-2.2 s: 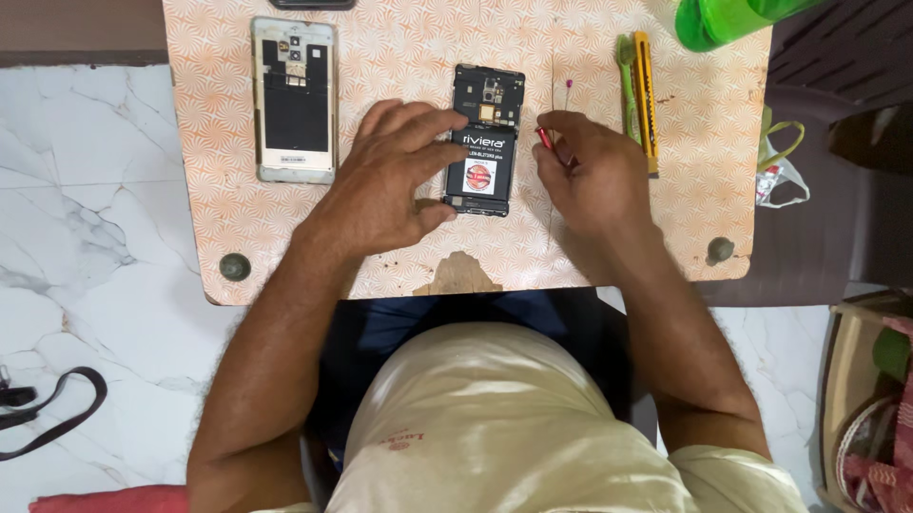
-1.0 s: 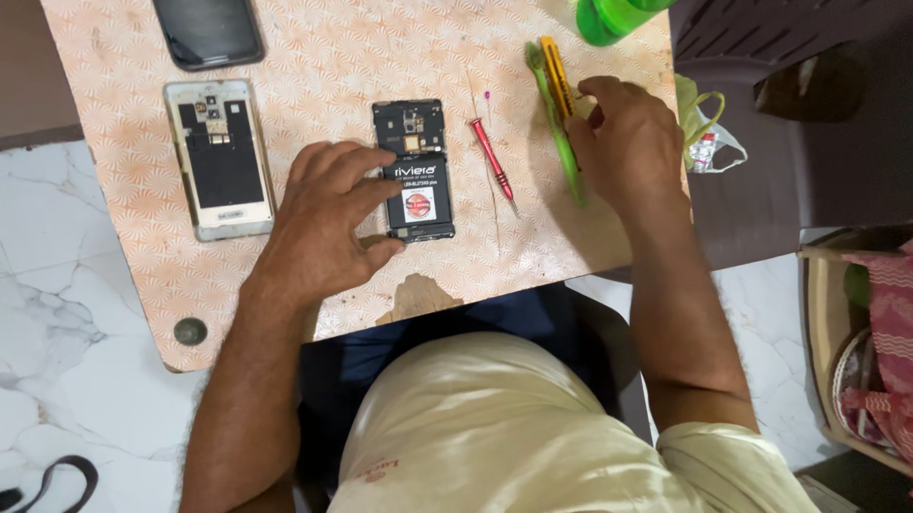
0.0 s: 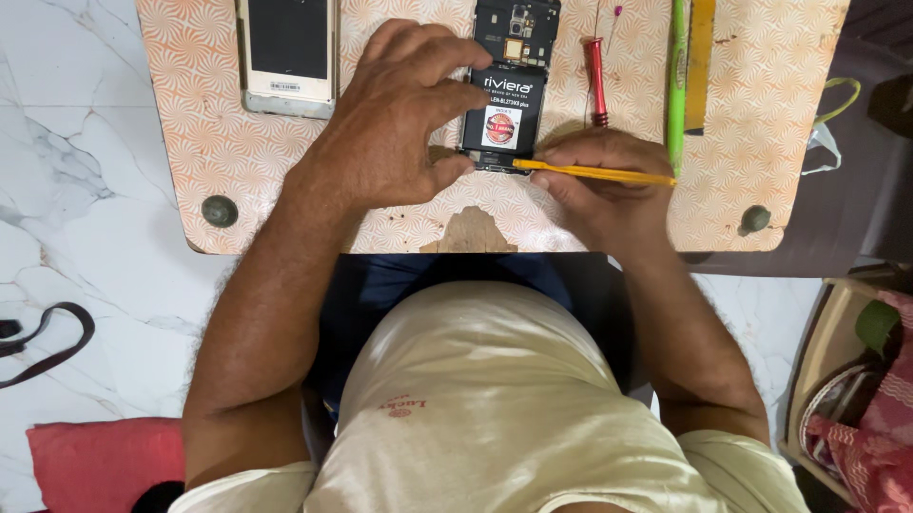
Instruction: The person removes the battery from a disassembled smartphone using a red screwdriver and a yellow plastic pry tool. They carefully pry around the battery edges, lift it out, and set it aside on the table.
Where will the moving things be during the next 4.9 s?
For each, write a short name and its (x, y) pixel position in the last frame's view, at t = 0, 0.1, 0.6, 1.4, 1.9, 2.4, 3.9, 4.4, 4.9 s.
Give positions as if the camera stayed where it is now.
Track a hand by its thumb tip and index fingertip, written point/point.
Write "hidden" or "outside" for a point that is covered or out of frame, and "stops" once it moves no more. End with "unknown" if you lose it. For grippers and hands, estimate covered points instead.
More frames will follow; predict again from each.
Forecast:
yellow utility knife: (593, 172) (595, 169) (618, 134) (562, 121) (469, 103) (471, 102) (489, 126) (486, 116) (487, 112)
left hand: (466, 169)/(482, 107) (467, 170)/(482, 106) (469, 172)/(485, 109) (476, 143)/(496, 76) (468, 111)/(479, 84) (456, 101)/(463, 76) (488, 95)/(482, 56) (488, 91)/(481, 56) (485, 87)/(478, 57)
right hand: (543, 178)/(553, 160) (542, 172)/(553, 158) (572, 149)/(582, 131) (529, 170)/(625, 20) (496, 158)/(474, 125) (524, 154)/(493, 131) (457, 109)/(430, 65) (466, 149)/(444, 124) (486, 154)/(465, 114)

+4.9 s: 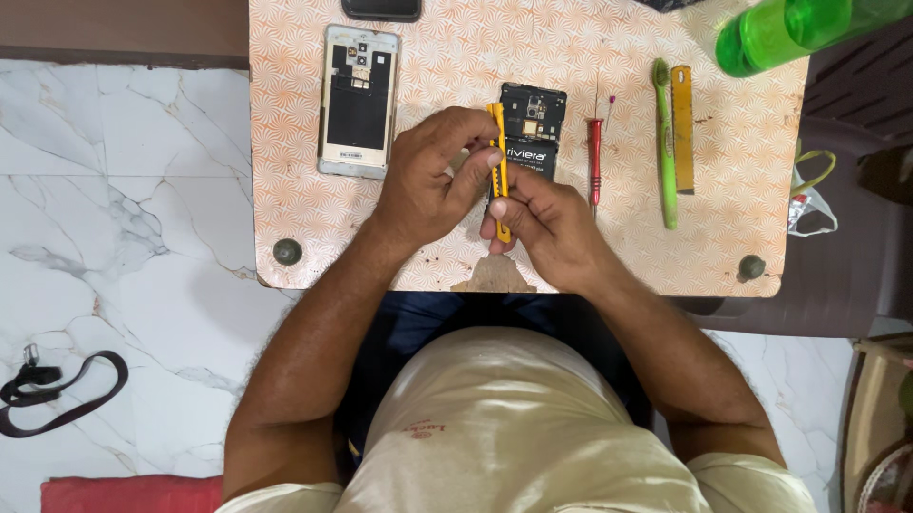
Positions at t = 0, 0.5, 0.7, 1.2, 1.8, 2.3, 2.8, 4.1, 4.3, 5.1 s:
yellow utility knife: (499, 172) (500, 168) (500, 168) (501, 153) (531, 138) (479, 176) (478, 165) (535, 152) stops
left hand: (499, 154)/(494, 132) (500, 154)/(496, 139) (502, 154)/(498, 139) (512, 168)/(505, 141) (495, 160)/(493, 114) (485, 141)/(490, 140) (483, 135)/(480, 133) (513, 194)/(525, 169) (506, 196)/(522, 173) (510, 191)/(515, 176)
right hand: (498, 206)/(481, 177) (492, 201)/(481, 188) (493, 201)/(483, 180) (491, 186)/(487, 178) (504, 176)/(498, 155) (491, 198)/(463, 197) (482, 202)/(466, 199) (551, 111)/(551, 95) (549, 119)/(549, 103) (559, 111)/(558, 95)

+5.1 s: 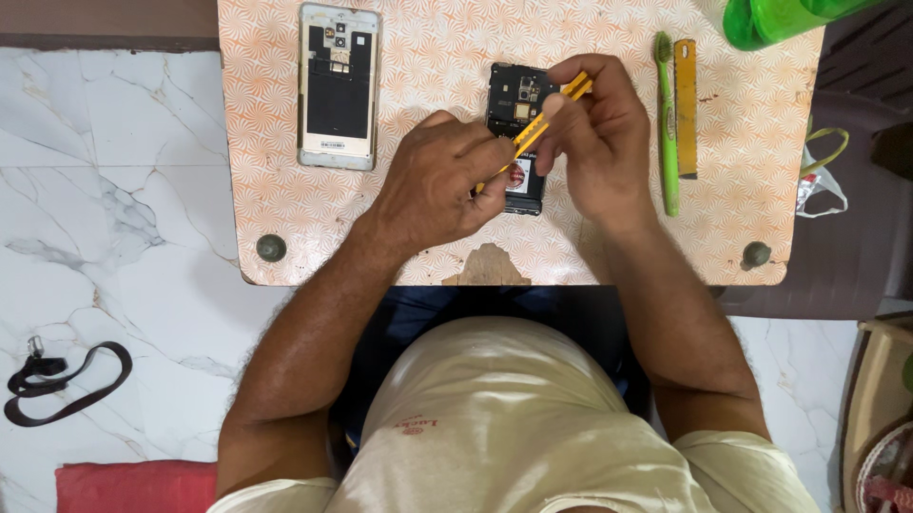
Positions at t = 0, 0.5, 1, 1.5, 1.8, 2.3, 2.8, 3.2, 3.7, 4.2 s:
yellow utility knife: (532, 133) (559, 109) (601, 136) (608, 207) (604, 208) (589, 236) (576, 256) (568, 260) (567, 261) (587, 265)
left hand: (504, 176)/(509, 160) (512, 175)/(504, 139) (493, 185)/(507, 133) (492, 227)/(509, 168) (491, 226)/(505, 165) (494, 221)/(506, 166) (494, 224)/(507, 155) (495, 225)/(504, 155) (502, 217)/(507, 149) (502, 217)/(505, 148)
right hand: (556, 89)/(555, 72) (591, 60)/(583, 46) (588, 116)/(587, 98) (588, 195)/(602, 174) (586, 203)/(601, 185) (566, 231)/(584, 223) (563, 259)/(569, 251) (567, 270)/(564, 262) (567, 273)/(563, 265) (570, 259)/(580, 251)

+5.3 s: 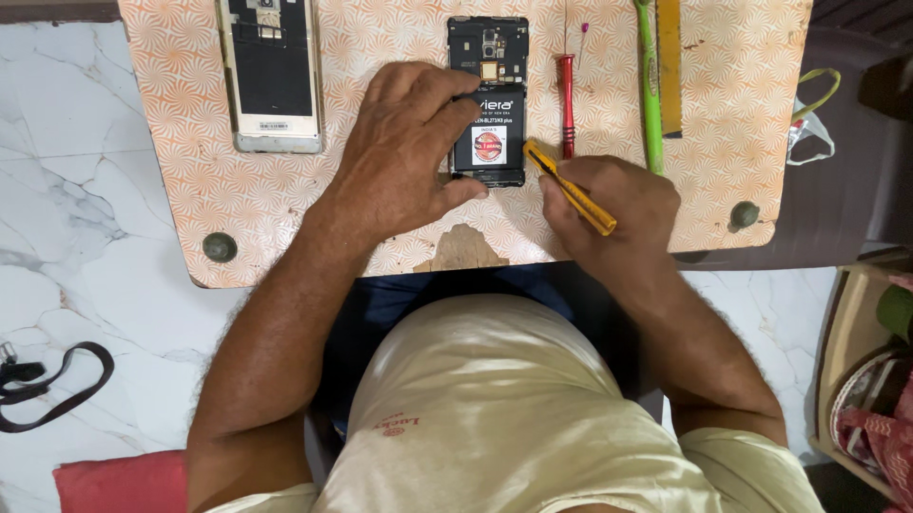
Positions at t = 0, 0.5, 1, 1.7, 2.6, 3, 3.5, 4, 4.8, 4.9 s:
yellow utility knife: (569, 187) (605, 149) (603, 140) (600, 138) (601, 143) (614, 143) (607, 149) (610, 145) (619, 152) (619, 152)
black Riviera phone battery: (489, 130) (489, 130) (489, 130) (489, 130) (489, 130) (491, 137) (486, 123) (393, 53) (397, 63) (398, 64)
black disassembled smartphone body: (488, 103) (490, 104) (491, 105) (487, 106) (491, 108) (497, 111) (511, 117) (500, 121) stops
left hand: (477, 198)/(474, 111) (482, 193)/(476, 108) (482, 194)/(476, 98) (479, 194)/(482, 92) (486, 191)/(488, 85) (488, 193)/(495, 89) (497, 184)/(483, 76) (333, 76)/(413, 13) (311, 68)/(420, 37) (309, 71)/(421, 39)
right hand: (546, 186)/(567, 174) (590, 150)/(605, 139) (595, 127)/(597, 128) (602, 127)/(596, 133) (601, 134)/(599, 139) (612, 134)/(613, 132) (602, 142)/(605, 134) (603, 142)/(611, 127) (615, 146)/(617, 136) (614, 150)/(618, 139)

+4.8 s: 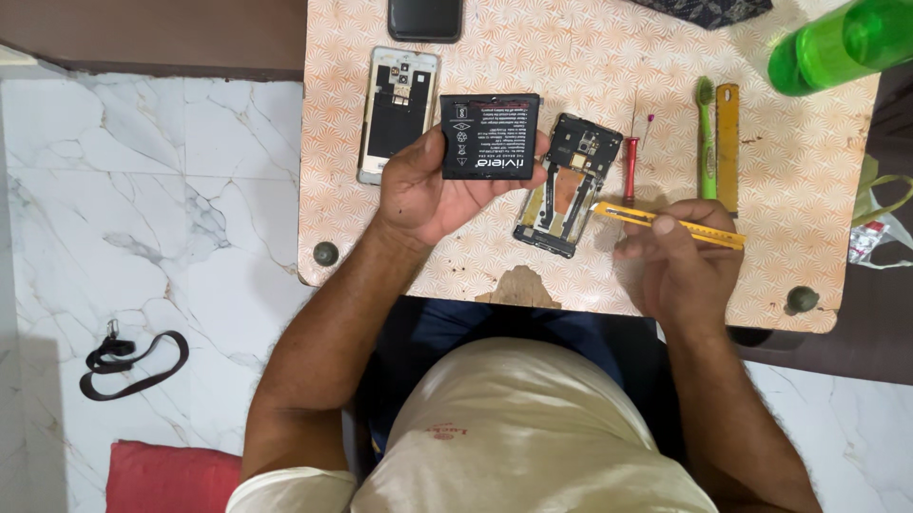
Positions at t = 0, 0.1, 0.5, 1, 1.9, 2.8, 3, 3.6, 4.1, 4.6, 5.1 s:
yellow utility knife: (668, 225) (668, 225) (666, 230) (660, 241) (673, 237) (676, 242) (674, 243) (674, 241) (670, 239) (675, 255) (667, 248)
black Riviera phone battery: (489, 137) (489, 138) (480, 138) (434, 117) (334, 121) (324, 95) (333, 93) (318, 80) (355, 122) (341, 142) (341, 142)
left hand: (430, 132)/(510, 119) (428, 134)/(511, 121) (423, 138)/(504, 121) (375, 131)/(451, 99) (294, 125)/(329, 105) (318, 65)/(334, 60) (334, 63)/(346, 53) (289, 57)/(289, 47) (325, 125)/(316, 128) (454, 223)/(444, 199) (533, 265)/(541, 228)
right hand: (664, 219)/(667, 212) (663, 222)/(668, 215) (663, 225)/(671, 216) (660, 237)/(664, 234) (669, 229)/(673, 231) (667, 219)/(671, 222) (666, 221)/(669, 224) (665, 219)/(669, 222) (662, 217)/(670, 216) (675, 246)/(677, 247) (663, 250)/(673, 241)

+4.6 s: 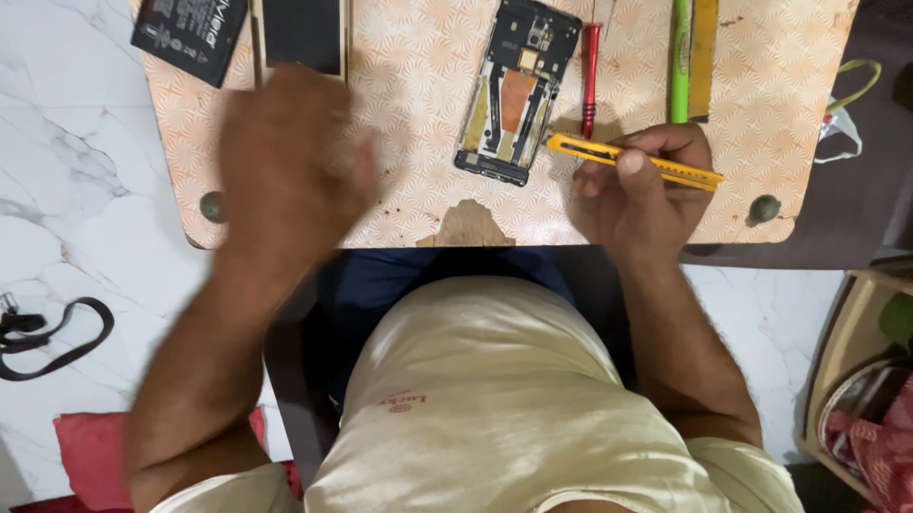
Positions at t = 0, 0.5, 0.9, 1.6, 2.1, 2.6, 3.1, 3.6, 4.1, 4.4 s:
yellow utility knife: (635, 162) (626, 154) (637, 173) (588, 179) (597, 182) (599, 185) (598, 185) (600, 182) (613, 176) (612, 180)
black disassembled smartphone body: (518, 91) (508, 90) (507, 93) (501, 102) (501, 98) (506, 91) (509, 90) stops
left hand: (367, 145)/(345, 115) (473, 188)/(477, 142) (467, 173)/(478, 155) (465, 197)/(473, 162) (466, 190)/(475, 138) (470, 207)/(481, 144) (487, 219)/(479, 128) (477, 213)/(497, 144) (473, 215)/(488, 147) (480, 217)/(491, 133)
right hand: (635, 153)/(638, 152) (621, 157)/(633, 145) (626, 172)/(639, 162) (596, 171)/(581, 165) (602, 183)/(597, 172) (597, 183)/(598, 176) (595, 184)/(593, 172) (598, 182)/(597, 171) (615, 176)/(612, 174) (613, 181)/(613, 170)

